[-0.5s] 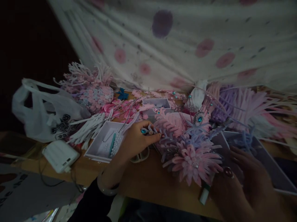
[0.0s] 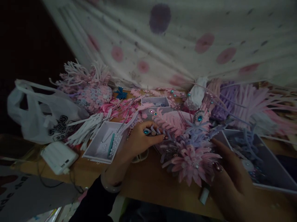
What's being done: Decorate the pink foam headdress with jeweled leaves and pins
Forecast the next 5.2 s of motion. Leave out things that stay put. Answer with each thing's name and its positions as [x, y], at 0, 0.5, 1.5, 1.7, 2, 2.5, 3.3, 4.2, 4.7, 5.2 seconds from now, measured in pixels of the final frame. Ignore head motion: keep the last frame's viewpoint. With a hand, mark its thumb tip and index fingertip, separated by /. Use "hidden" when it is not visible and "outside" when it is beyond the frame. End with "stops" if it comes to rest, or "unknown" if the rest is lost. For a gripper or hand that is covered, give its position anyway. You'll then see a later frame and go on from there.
pink flower headdress: [187, 145] [187, 145] [193, 147] stops
lavender leaf with blue jewel: [149, 131] [147, 143] [156, 140] [157, 138] [158, 137] [153, 136] [153, 132] stops
left hand: [165, 136]/[159, 133] [162, 144]/[160, 143] [164, 143]/[170, 140] [167, 142]/[172, 138] [168, 140]/[172, 139] [168, 142]/[166, 129] [173, 138]/[168, 137] [169, 140]/[165, 141] [172, 139]/[168, 143] [173, 141]/[167, 141]

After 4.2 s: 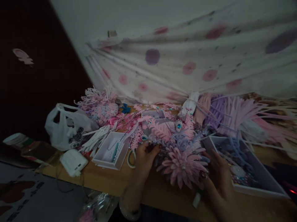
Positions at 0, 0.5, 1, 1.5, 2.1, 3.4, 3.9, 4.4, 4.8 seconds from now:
lavender leaf with blue jewel: [147, 139] [148, 137] [147, 139] [151, 141] [151, 136] [146, 137] [146, 141] [150, 134] [150, 134]
left hand: [160, 145]/[158, 146] [163, 144]/[161, 148] [163, 146]/[160, 147] [165, 145]/[161, 145] [164, 144]/[162, 146] [160, 144]/[156, 144] [156, 147]/[149, 143] [162, 143]/[159, 144] [162, 144]/[161, 147]
right hand: [203, 172]/[212, 152] [200, 171]/[205, 151] [199, 170]/[203, 152] [200, 170]/[203, 153] [201, 170]/[203, 154] [197, 174]/[203, 155] stops

